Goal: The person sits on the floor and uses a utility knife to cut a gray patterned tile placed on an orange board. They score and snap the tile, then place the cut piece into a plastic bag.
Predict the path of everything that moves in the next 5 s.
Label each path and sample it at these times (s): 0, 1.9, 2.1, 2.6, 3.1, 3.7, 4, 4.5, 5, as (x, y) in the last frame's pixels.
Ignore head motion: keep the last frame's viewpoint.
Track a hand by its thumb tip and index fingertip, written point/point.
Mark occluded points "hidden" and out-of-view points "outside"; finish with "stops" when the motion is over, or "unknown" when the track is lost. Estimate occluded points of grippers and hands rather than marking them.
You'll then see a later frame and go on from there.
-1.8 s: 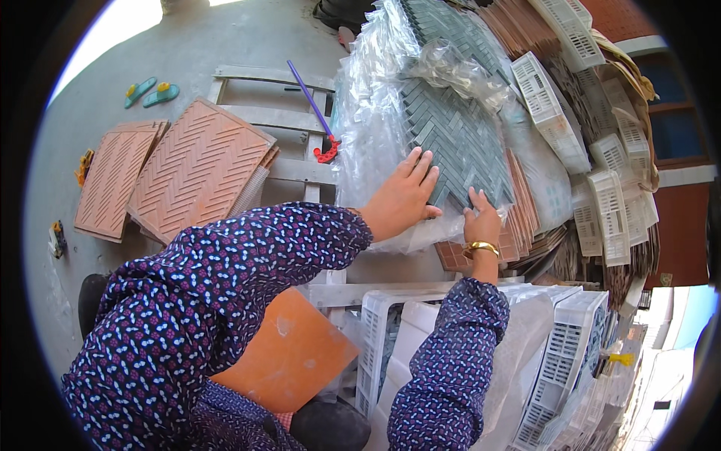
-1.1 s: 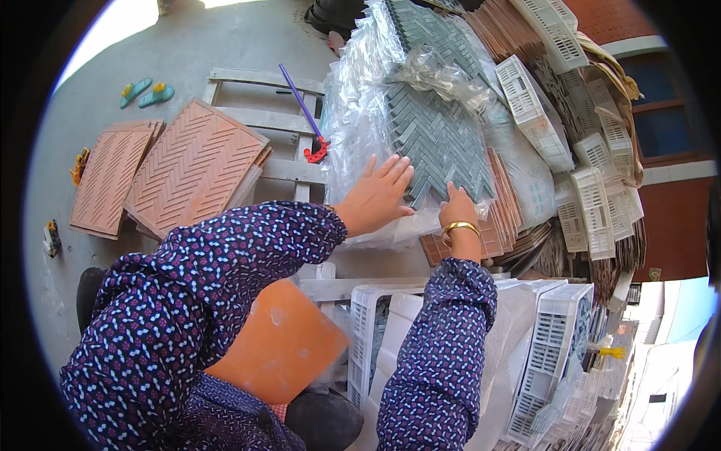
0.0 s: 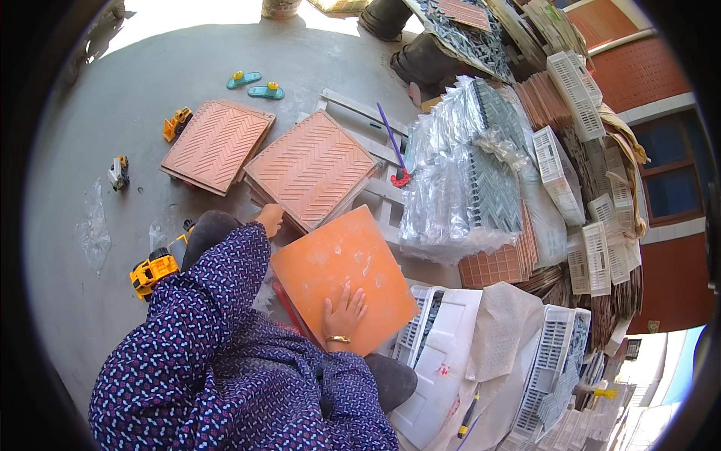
gray mesh-backed mosaic tile sheet: hidden (316, 177) (316, 177) (314, 177) (319, 174) (315, 173) (316, 177) (331, 165) (348, 171)
terracotta herringbone mold tray: (311, 168) (217, 142) (211, 150) (215, 154) stops
left hand: (283, 208)/(285, 214) (197, 159)/(193, 157) (194, 172)/(196, 178) (276, 188)/(276, 191) (281, 182)/(278, 190) (276, 169)/(275, 174) (277, 176)/(275, 180) (306, 152)/(305, 153) (320, 156)/(322, 150)

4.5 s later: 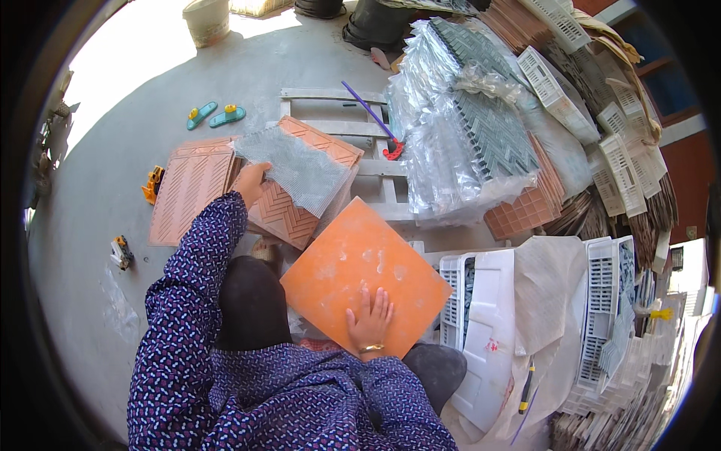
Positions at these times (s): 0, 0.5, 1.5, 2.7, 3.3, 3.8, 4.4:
gray mesh-backed mosaic tile sheet: (295, 167) (281, 188) (375, 289) (366, 282) (363, 276) (365, 281) (362, 284)
yellow and black utility knife: (526, 388) (526, 388) (526, 388) (324, 294) (316, 279) (309, 288) (333, 311)
left hand: (270, 161)/(271, 163) (261, 174)/(265, 163) (319, 281)/(317, 276) (305, 251)/(304, 250) (310, 252)/(309, 253) (311, 251)/(310, 251) (273, 264)/(275, 265)

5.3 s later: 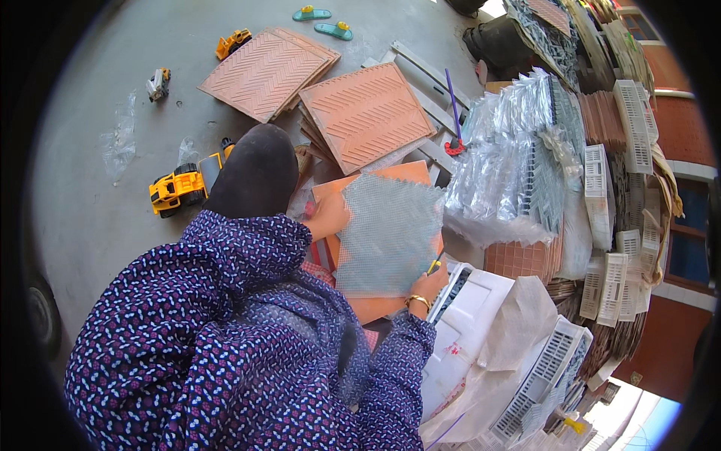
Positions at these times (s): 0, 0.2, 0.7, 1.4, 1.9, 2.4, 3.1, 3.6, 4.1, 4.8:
gray mesh-backed mosaic tile sheet: (389, 235) (382, 235) (381, 234) (377, 239) (375, 238) (375, 236) (382, 228) (379, 232) (379, 232) (367, 239)
yellow and black utility knife: (433, 268) (409, 297) (390, 198) (385, 207) (383, 218) (378, 221) (353, 218) (329, 231) (359, 237) (389, 195)
left hand: (350, 209)/(346, 209) (367, 183)/(364, 184) (378, 179)/(375, 181) (378, 180)/(372, 181) (377, 179)/(373, 182) (375, 184)/(375, 183) (374, 185)/(373, 182) (361, 158)/(361, 155) (313, 175)/(311, 174) (344, 207)/(338, 204)
right hand: (425, 274)/(440, 264) (404, 299)/(415, 293) (390, 208)/(398, 184) (387, 219)/(389, 196) (384, 229)/(389, 205) (378, 225)/(385, 202) (354, 214)/(369, 197) (335, 224)/(346, 203) (357, 238)/(373, 217) (389, 205)/(391, 181)

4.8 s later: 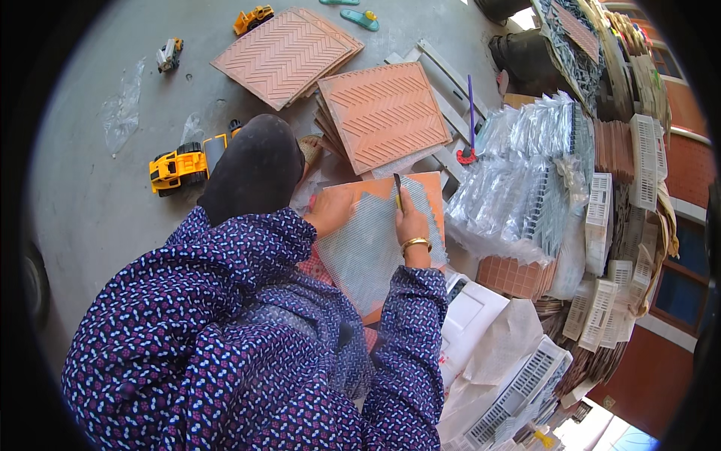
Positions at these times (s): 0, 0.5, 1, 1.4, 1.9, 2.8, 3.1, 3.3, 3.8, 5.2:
gray mesh-backed mosaic tile sheet: (372, 242) (377, 242) (384, 239) (384, 236) (378, 237) (389, 240) (389, 241) (388, 239) (390, 239) (384, 240)
yellow and black utility knife: (399, 201) (394, 232) (380, 257) (380, 259) (378, 259) (362, 217) (361, 216) (358, 222) (360, 240) (323, 234)
left hand: (353, 207)/(347, 204) (357, 205)/(350, 202) (390, 179)/(386, 181) (390, 178)/(386, 178) (349, 150)/(351, 146) (351, 201)/(349, 200) (351, 199)/(350, 199) (350, 199)/(349, 199) (354, 200)/(353, 200) (351, 198)/(351, 195)
right hand: (398, 211)/(404, 187) (392, 239)/(402, 215) (378, 259)/(399, 241) (377, 264)/(399, 246) (377, 262)/(397, 244) (361, 232)/(368, 206) (358, 235)/(366, 211) (356, 241)/(365, 216) (357, 253)/(366, 227) (322, 236)/(337, 215)

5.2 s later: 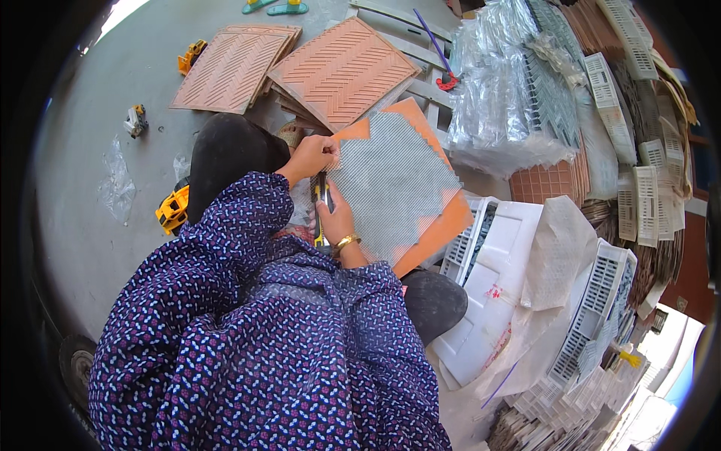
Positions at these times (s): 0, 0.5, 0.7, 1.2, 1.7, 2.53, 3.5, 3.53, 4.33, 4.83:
gray mesh-backed mosaic tile sheet: (385, 186) (386, 179) (382, 184) (385, 193) (397, 196) (403, 192) (403, 194) (405, 194) (397, 187) (401, 187)
yellow and black utility knife: (321, 203) (374, 198) (413, 158) (448, 185) (400, 192) (376, 172) (369, 177) (374, 176) (414, 232) (406, 168)
left hand: (336, 158)/(335, 156) (294, 170)/(293, 168) (297, 187)/(296, 188) (322, 161)/(320, 160) (367, 131)/(363, 130) (373, 133)/(370, 131) (367, 131)/(367, 127) (366, 132)/(366, 127) (374, 119)/(374, 117) (382, 119)/(382, 116)
right hand: (320, 205)/(328, 180) (367, 197)/(381, 181) (401, 173)/(418, 159) (439, 197)/(454, 184) (403, 188)/(418, 171) (374, 171)/(385, 149) (370, 174)/(383, 152) (372, 173)/(386, 151) (408, 239)/(421, 231) (403, 176)/(417, 154)

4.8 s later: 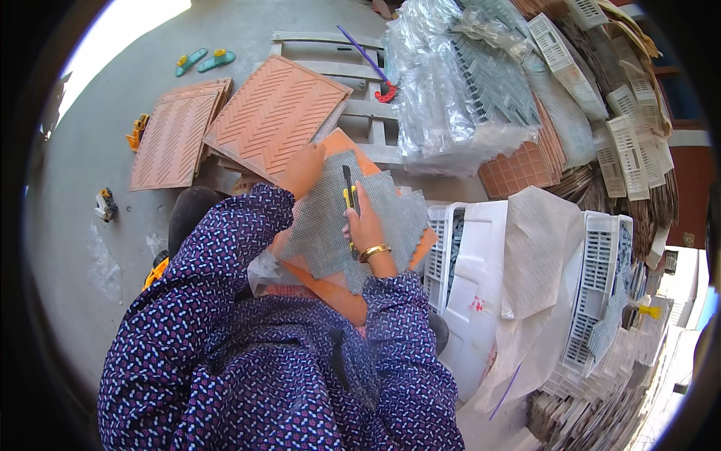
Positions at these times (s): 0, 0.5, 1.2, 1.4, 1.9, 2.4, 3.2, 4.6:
yellow and black utility knife: (350, 202) (331, 179) (330, 182) (327, 180) (326, 188) (320, 207) (311, 221) (305, 244)
left hand: (318, 158)/(318, 155) (314, 160)/(312, 156) (310, 161)/(311, 155) (311, 160)/(314, 154) (306, 167)/(306, 157) (304, 167)/(308, 156) (307, 176)/(297, 173) (288, 203)/(285, 201)
right hand: (349, 211)/(359, 185) (337, 190)/(336, 165) (336, 195)/(333, 171) (334, 192)/(332, 168) (332, 199)/(330, 176) (328, 220)/(325, 195) (319, 233)/(313, 211) (311, 257)/(305, 231)

